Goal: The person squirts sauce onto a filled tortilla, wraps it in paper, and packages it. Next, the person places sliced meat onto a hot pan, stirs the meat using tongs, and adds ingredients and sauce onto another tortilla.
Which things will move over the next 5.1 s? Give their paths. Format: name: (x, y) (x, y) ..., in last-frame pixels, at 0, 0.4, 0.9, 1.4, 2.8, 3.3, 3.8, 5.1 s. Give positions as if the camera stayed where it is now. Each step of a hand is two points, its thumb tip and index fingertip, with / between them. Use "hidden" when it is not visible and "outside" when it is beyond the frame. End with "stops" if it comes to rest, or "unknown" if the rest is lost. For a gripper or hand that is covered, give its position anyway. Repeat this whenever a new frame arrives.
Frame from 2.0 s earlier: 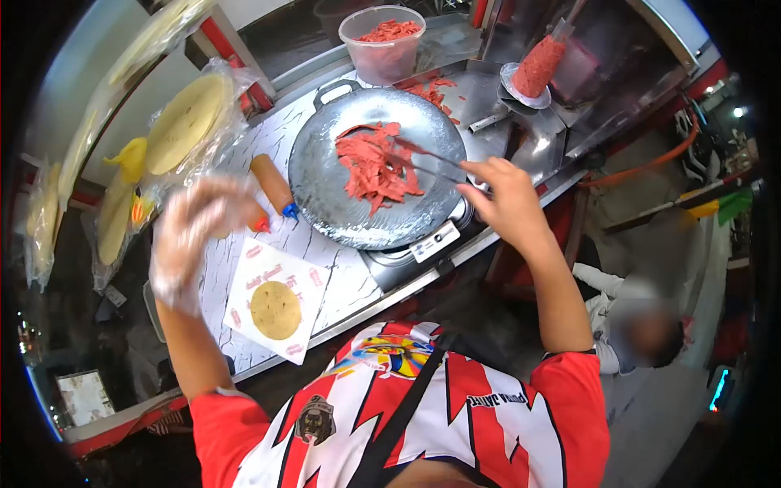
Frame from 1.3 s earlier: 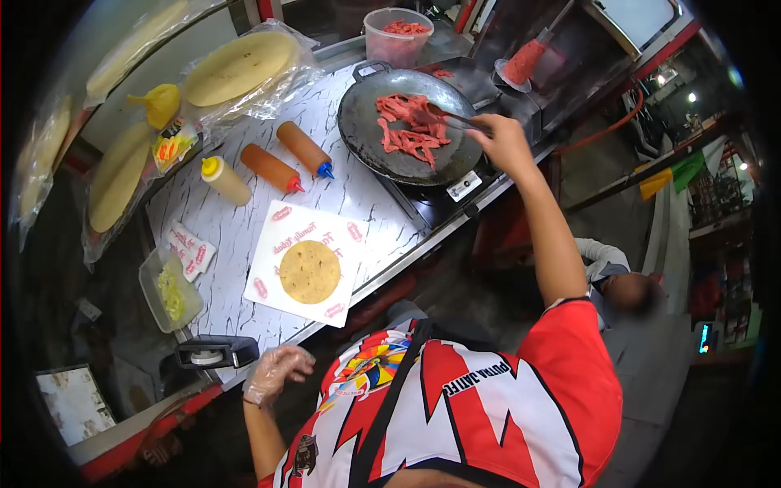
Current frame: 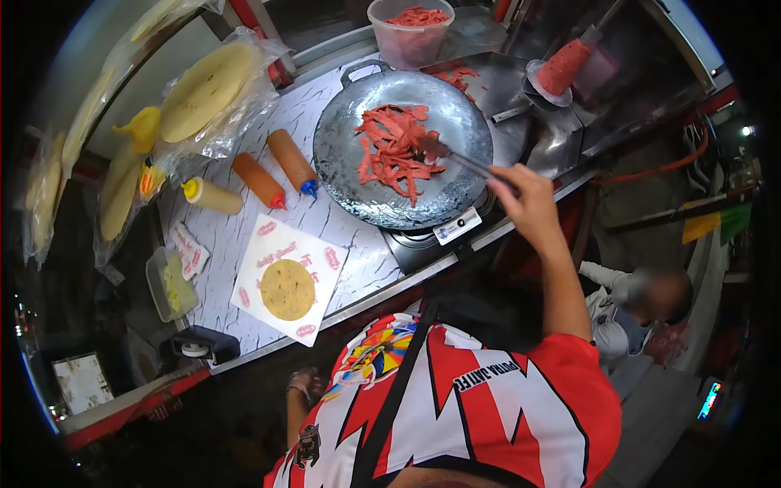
metal tongs: (466, 163) (486, 116) (459, 8) (442, 125) (422, 180) (422, 238) (387, 267) (375, 240)
large heap of red meat strips: (398, 149) (395, 149) (395, 149) (401, 128) stops
pinch of shredded lettuce: hidden hidden hidden hidden hidden hidden (168, 275) (284, 291)
left hand: (316, 375)/(317, 375) (312, 371)/(311, 373) (319, 393)/(319, 396) (300, 389)/(304, 393) (151, 305)/(154, 299) (158, 268)/(157, 270) (173, 281)/(173, 278) (277, 304)/(270, 282)
right hand: (494, 183)/(495, 169) (523, 146)/(525, 130) (470, 19)/(480, 10) (474, 144)/(475, 128) (447, 197)/(440, 176) (462, 275)/(456, 249) (417, 283)/(410, 259) (415, 271)/(417, 244)

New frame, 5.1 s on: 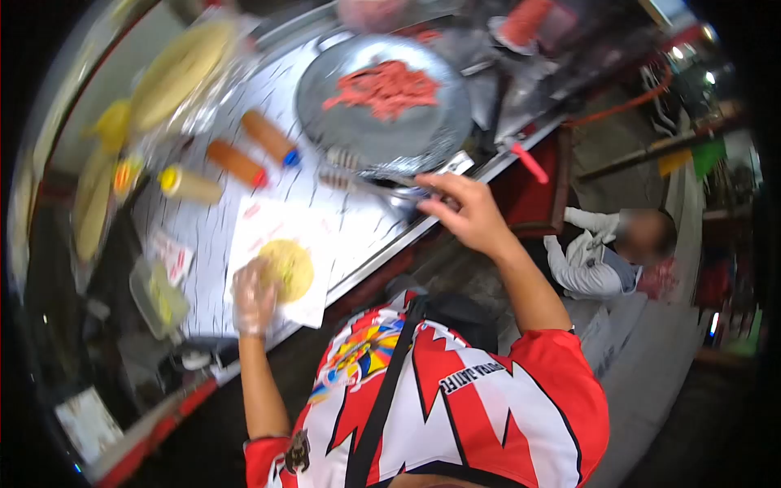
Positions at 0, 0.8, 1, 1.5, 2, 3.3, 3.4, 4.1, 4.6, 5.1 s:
metal tongs: (381, 183) (490, 59) (461, 61) (501, 30) (313, 217) (476, 62) (458, 51) (471, 23) (309, 272) (370, 199)
small clump of meat slices: hidden hidden (411, 59) (449, 13) (279, 220) (278, 275) (278, 275) (278, 275) (282, 280) (292, 272)
small clump of meat slices: hidden hidden hidden hidden hidden hidden (427, 46) (412, 8) (286, 268) (305, 268)
left hand: (277, 285)/(266, 262) (300, 227)/(287, 207) (305, 217)/(294, 194) (264, 270)/(251, 249) (257, 292)/(247, 277) (284, 284)/(269, 265) (283, 285)/(269, 266) (239, 303)/(230, 294) (276, 305)/(262, 288) (297, 285)/(279, 262)
right hand: (426, 207)/(424, 181) (498, 61)/(498, 71) (475, 65)/(474, 72) (515, 41)/(510, 36) (366, 208)/(349, 195) (490, 62)/(491, 70) (471, 55)/(473, 61) (505, 41)/(501, 30) (346, 277)/(335, 261) (418, 217)/(408, 193)

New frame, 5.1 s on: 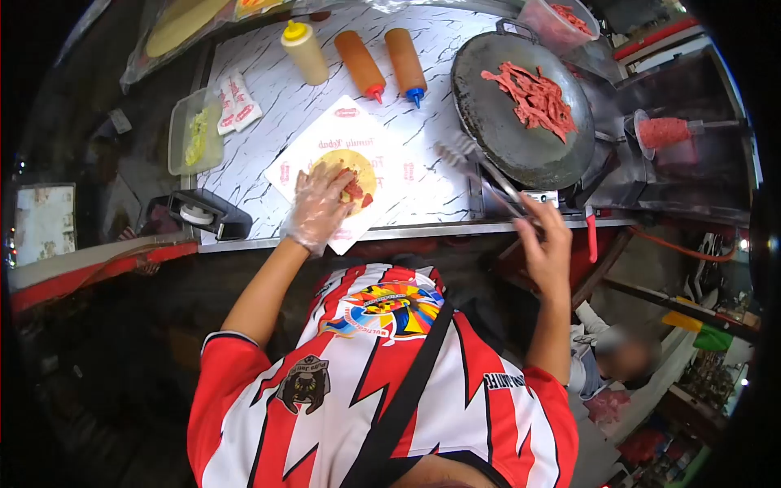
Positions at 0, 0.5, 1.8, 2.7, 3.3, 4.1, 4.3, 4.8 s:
metal tongs: (488, 178) (585, 154) (576, 126) hidden hidden hidden hidden hidden
sauce bottle with blue cap: (405, 65) (405, 65) (405, 65) (405, 65) (396, 112) (393, 60) (415, 65) (415, 65)
orange sauce bottle with red cap: (360, 65) (360, 65) (360, 65) (360, 65) (360, 65) (360, 65) (353, 55) (394, 134)
large heap of red meat strips: (535, 98) (532, 96) (526, 97) (499, 86) stops
small clump of meat slices: (349, 192) (350, 179) (331, 190) stops
small clump of meat slices: (360, 195) (354, 192) (351, 182) stops
left hand: (351, 206)/(348, 175) (356, 199)/(357, 182) (277, 284)/(279, 284) (272, 278)/(273, 278) (260, 304)/(264, 301) (252, 283)/(254, 277) (250, 301)/(252, 297) (251, 285)/(256, 285)
right hand: (518, 220)/(523, 195) (594, 180)/(598, 168) (582, 144)/(592, 137) (550, 150)/(564, 143) (361, 129)/(374, 108) (364, 78)/(387, 40) (347, 77)/(371, 43) (369, 148)/(388, 117)

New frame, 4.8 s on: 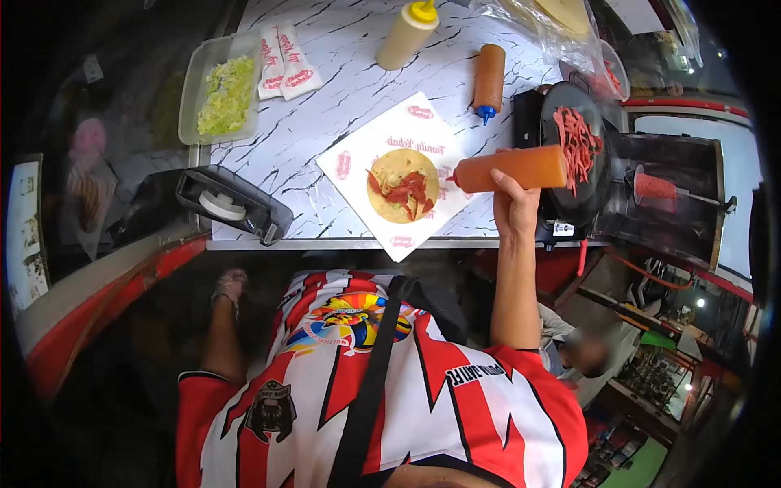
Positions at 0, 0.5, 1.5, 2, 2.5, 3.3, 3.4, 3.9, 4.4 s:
orange sauce bottle with red cap: (510, 170) (514, 186) (512, 173) (538, 203) (447, 82) (436, 55) stops
mayonnaise bottle with yellow cap: (406, 35) (406, 35) (406, 35) (406, 35) (406, 35) (502, 129) (510, 147) (570, 194) (494, 200)
right hand: (490, 177)/(507, 150) (503, 190)/(515, 171) (492, 184)/(507, 156) (520, 212)/(544, 184) (452, 102)/(467, 91) (526, 119)/(522, 91) (492, 157)/(492, 126) (551, 198)/(578, 170) (493, 208)/(509, 182)

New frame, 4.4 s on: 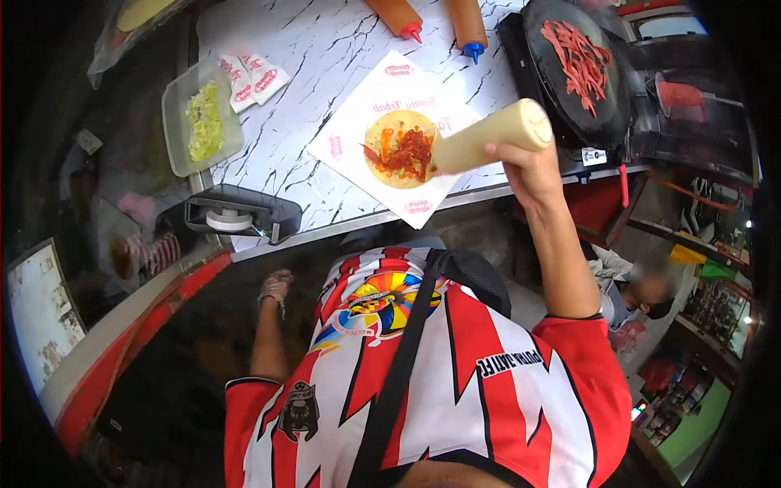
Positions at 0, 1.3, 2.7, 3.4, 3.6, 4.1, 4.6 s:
metal tongs: hidden hidden (648, 155) (648, 142) (666, 154) (643, 103) (645, 87)
mayonnaise bottle with yellow cap: (488, 138) (454, 113) (336, 9) stops
left hand: (288, 276)/(288, 274) (296, 282)/(295, 277) (349, 250)/(356, 233) (355, 165)/(366, 162) (363, 164)/(369, 165) (359, 158)/(360, 159) (348, 157)/(344, 157)
right hand: (491, 147)/(502, 113) (463, 114)/(473, 84) outside/(337, 17) (627, 162)/(631, 165) (648, 176)/(650, 181) (646, 127)/(649, 114) (646, 111)/(648, 97)

